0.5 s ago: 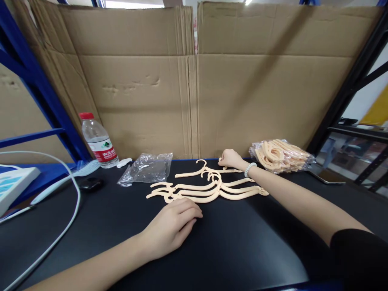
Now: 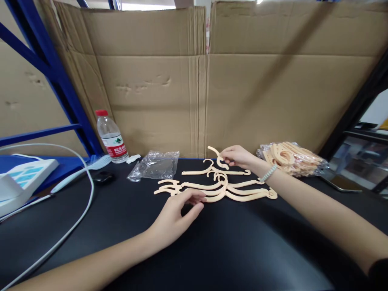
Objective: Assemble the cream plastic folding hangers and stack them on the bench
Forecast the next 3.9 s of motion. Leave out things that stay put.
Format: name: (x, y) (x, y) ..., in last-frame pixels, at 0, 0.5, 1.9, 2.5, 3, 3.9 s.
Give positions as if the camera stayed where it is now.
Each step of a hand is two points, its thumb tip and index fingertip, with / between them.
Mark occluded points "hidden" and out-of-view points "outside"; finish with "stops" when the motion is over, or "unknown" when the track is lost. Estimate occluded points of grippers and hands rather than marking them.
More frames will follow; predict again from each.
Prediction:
cream curved hanger end piece: (218, 158) (186, 183) (171, 176) (174, 178) (174, 180) (160, 184)
cream folding hanger body with hook: (212, 168) (209, 171) (238, 174) (235, 177) (235, 181) (227, 170)
left hand: (201, 203)/(206, 198) (198, 194)/(196, 197) (188, 188)/(184, 189) (187, 192)/(183, 192) (190, 195)/(183, 195) (184, 185)/(176, 189)
right hand: (220, 157)/(221, 161) (202, 163)/(203, 168) (251, 179)/(245, 177) (250, 181)/(244, 180) (249, 184)/(243, 182) (245, 187)/(240, 186)

